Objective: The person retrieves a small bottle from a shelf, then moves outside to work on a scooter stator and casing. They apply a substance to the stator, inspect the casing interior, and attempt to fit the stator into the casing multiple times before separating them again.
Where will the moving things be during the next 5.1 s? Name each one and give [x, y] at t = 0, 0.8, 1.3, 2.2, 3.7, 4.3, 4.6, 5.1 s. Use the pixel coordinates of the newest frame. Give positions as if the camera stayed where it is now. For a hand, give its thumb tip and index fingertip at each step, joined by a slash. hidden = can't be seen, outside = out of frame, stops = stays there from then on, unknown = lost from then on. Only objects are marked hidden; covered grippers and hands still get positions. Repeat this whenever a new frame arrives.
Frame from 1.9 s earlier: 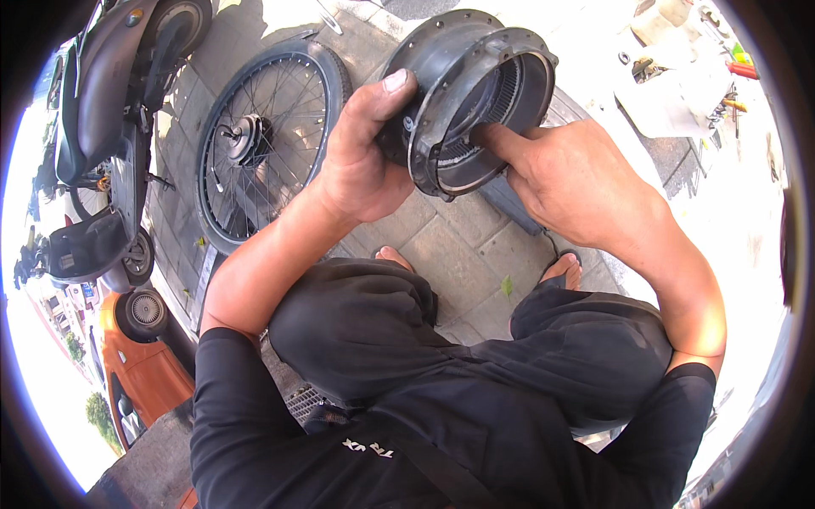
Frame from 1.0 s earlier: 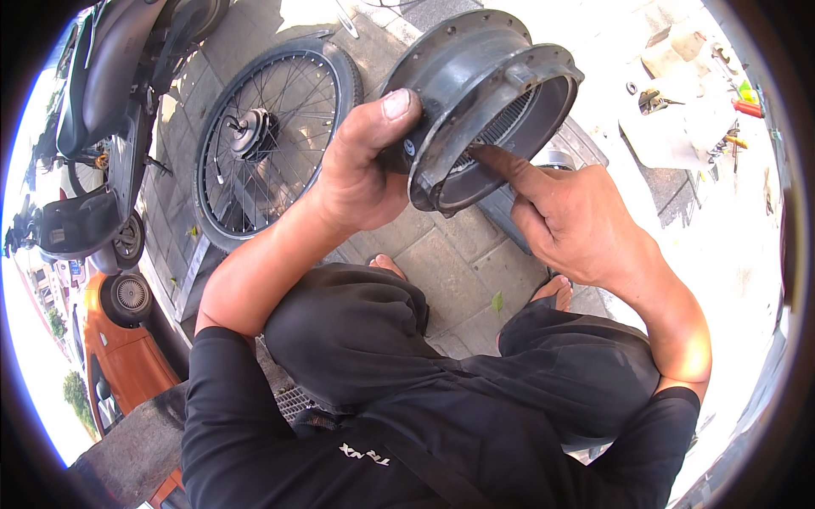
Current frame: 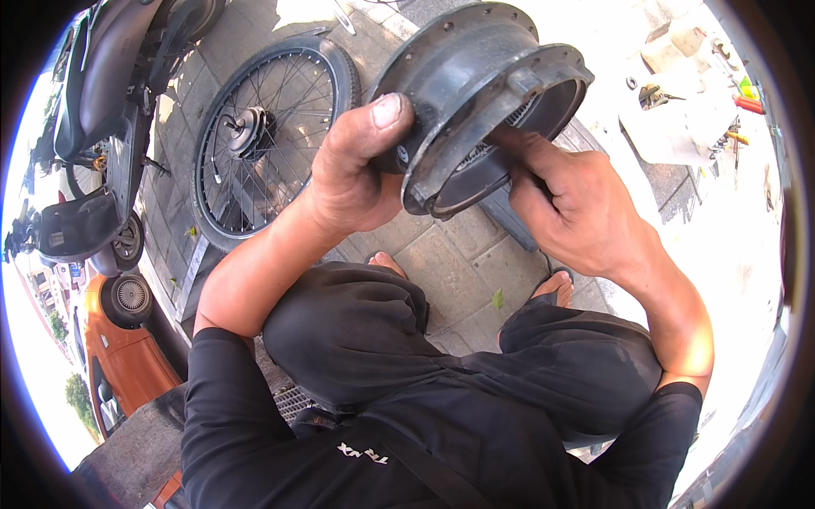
dark metal hub motor casing: [480, 108] [483, 112] [484, 116] [480, 111] [436, 107] [449, 118] [451, 112] [448, 93]
left hand: [366, 99]/[464, 86] [388, 109]/[470, 92] [336, 100]/[457, 82] [357, 81]/[457, 77] [288, 96]/[379, 75] [299, 119]/[385, 83] [305, 102]/[398, 84] [313, 76]/[414, 65]
right hand: [530, 180]/[497, 139] [532, 182]/[499, 147] [522, 192]/[490, 156] [528, 173]/[505, 126] [511, 243]/[465, 188] [445, 229]/[403, 183] [443, 214]/[388, 156] [459, 200]/[419, 151]

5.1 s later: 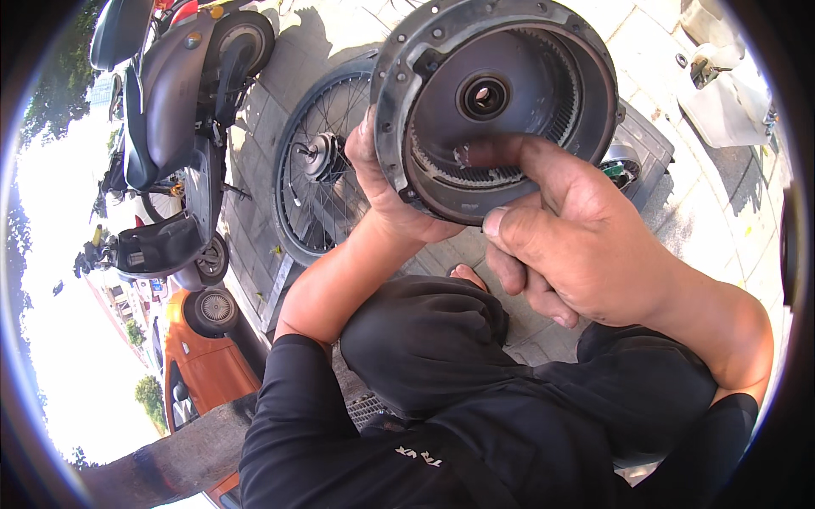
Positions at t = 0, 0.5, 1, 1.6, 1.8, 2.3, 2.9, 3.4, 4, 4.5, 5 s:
dark metal hub motor casing: [494, 108] [488, 118] [506, 122] [504, 120] [502, 118] [494, 116] [502, 114] [499, 111] [504, 111] stops
left hand: [364, 111]/[457, 84] [349, 112]/[440, 84] [367, 105]/[463, 87] [364, 107]/[471, 91] [358, 111]/[459, 92] [364, 102]/[476, 83] [379, 96]/[486, 77] [375, 99]/[488, 84] [395, 100]/[500, 98] [376, 104]/[484, 89] [368, 115]/[470, 96]
right hand: [508, 218]/[472, 171] [522, 263]/[474, 187] [546, 230]/[465, 173] [531, 228]/[473, 156] [523, 235]/[460, 164] [534, 182]/[492, 110] [537, 141]/[511, 67] [530, 130]/[490, 81] [523, 139]/[470, 98] [521, 167]/[490, 79] [514, 200]/[463, 108]

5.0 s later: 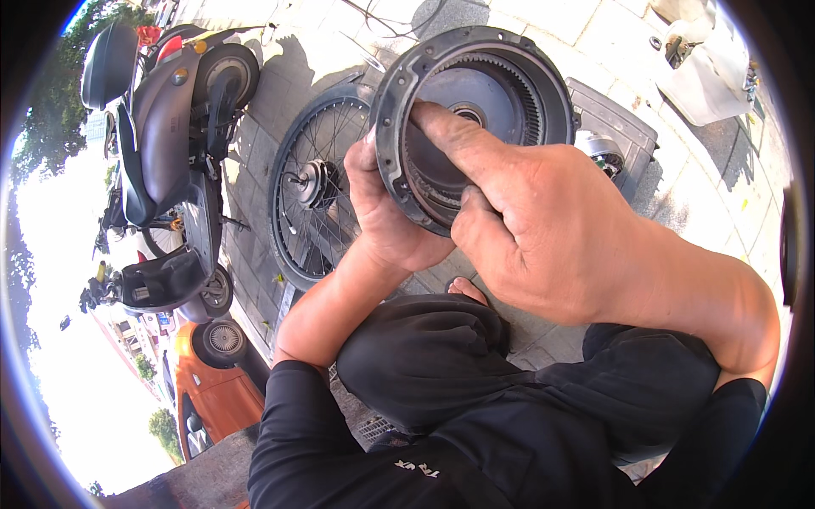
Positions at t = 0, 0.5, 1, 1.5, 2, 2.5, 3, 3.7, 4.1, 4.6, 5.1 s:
dark metal hub motor casing: [472, 125] [468, 129] [452, 123] [459, 123] [481, 130] [468, 127] [472, 131] [469, 142] [445, 150] [453, 138] [458, 148]
left hand: [339, 144]/[433, 113] [366, 125]/[453, 99] [370, 123]/[445, 96] [385, 119]/[457, 98] [416, 142]/[489, 124] [365, 134]/[444, 100] [388, 126]/[466, 105] [374, 128]/[430, 106] [362, 102]/[412, 82] [380, 93]/[424, 77] [383, 100]/[434, 79]
right hand: [484, 210]/[423, 127] [560, 149]/[498, 77] [561, 169]/[532, 113] [540, 136]/[504, 78] [508, 164]/[498, 153] [540, 152]/[498, 102] [573, 141]/[535, 101] [578, 128]/[520, 111] [612, 103]/[612, 90] [588, 187]/[598, 209] [594, 193]/[605, 198]

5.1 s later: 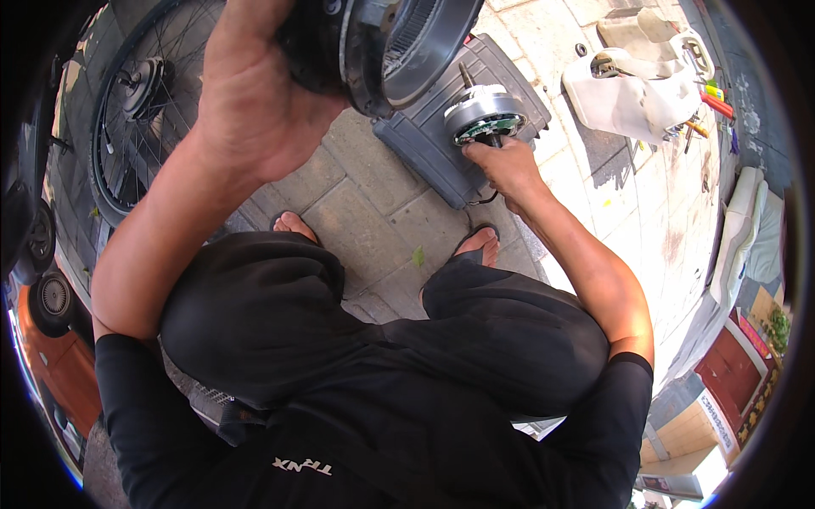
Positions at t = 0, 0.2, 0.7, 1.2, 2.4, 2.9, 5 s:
dark metal hub motor casing: [379, 43] [379, 47] [375, 43] [371, 45] [374, 36] [381, 39] [554, 49]
silver stator with gears, axle and cable: [485, 117] [487, 116] [488, 121] [528, 157] [503, 143] [502, 127] [497, 130]
left hand: outside outside outside outside outside outside outside/[575, 29]
right hand: [469, 149]/[477, 157] [479, 149]/[483, 155] [484, 155]/[485, 159] [512, 193]/[506, 145] [511, 179]/[504, 171] [521, 154]/[521, 150] [447, 137]/[482, 125]

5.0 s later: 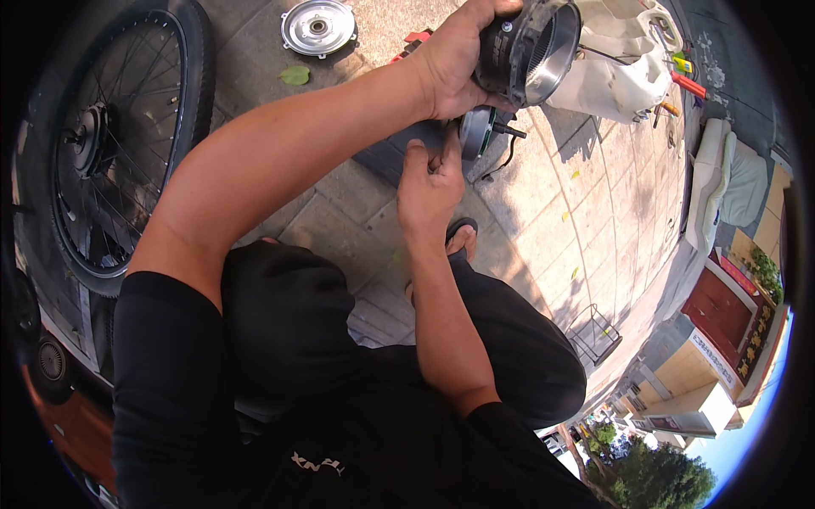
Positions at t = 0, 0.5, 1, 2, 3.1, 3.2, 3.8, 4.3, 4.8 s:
dark metal hub motor casing: [527, 51] [527, 49] [525, 43] [490, 38] [504, 63] [502, 64] [434, 28] [419, 20] [427, 41]
silver stator with gears, axle and cable: [474, 132] [474, 132] [474, 132] [474, 132] [474, 132] [474, 132] [464, 131] [448, 150] [431, 166]
left hand: outside/[549, 27] outside/[553, 30] outside/[558, 17] outside/[492, 17] [494, 22]/[507, 51] [493, 21]/[505, 49] outside outside outside
right hand: [416, 146]/[449, 126] [419, 152]/[446, 127] [425, 163]/[442, 127] [534, 93]/[530, 69] [535, 132]/[517, 82] [533, 136]/[513, 87] [463, 159]/[490, 92] [458, 184]/[501, 99] [426, 191]/[487, 119]

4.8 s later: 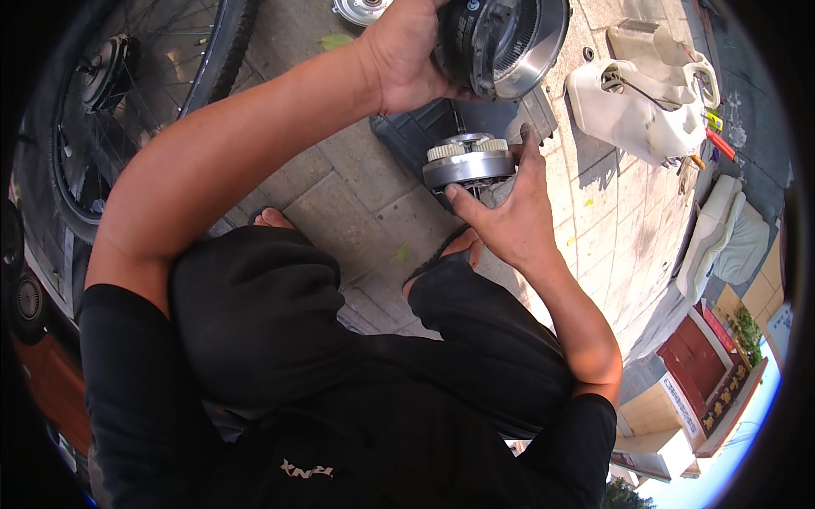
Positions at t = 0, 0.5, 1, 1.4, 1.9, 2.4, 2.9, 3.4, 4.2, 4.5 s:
dark metal hub motor casing: [503, 38] [498, 60] [474, 47] [446, 41] [433, 44] [436, 47] [438, 53] [436, 47] [531, 78] [525, 98]
left hand: outside/[535, 1] outside/[517, 14] outside/[486, 27] outside/[447, 25] outside/[424, 25] outside/[426, 10] outside/[427, 14] outside/[425, 21] [512, 15]/[544, 59] [506, 30]/[541, 77]
right hand: [459, 191]/[532, 131] [462, 193]/[535, 146] [516, 198]/[500, 135] [515, 190]/[488, 144] [524, 192]/[494, 167] [521, 196]/[503, 169] [511, 198]/[504, 156] [522, 184]/[492, 140] [561, 154]/[554, 83] [559, 132]/[549, 72]

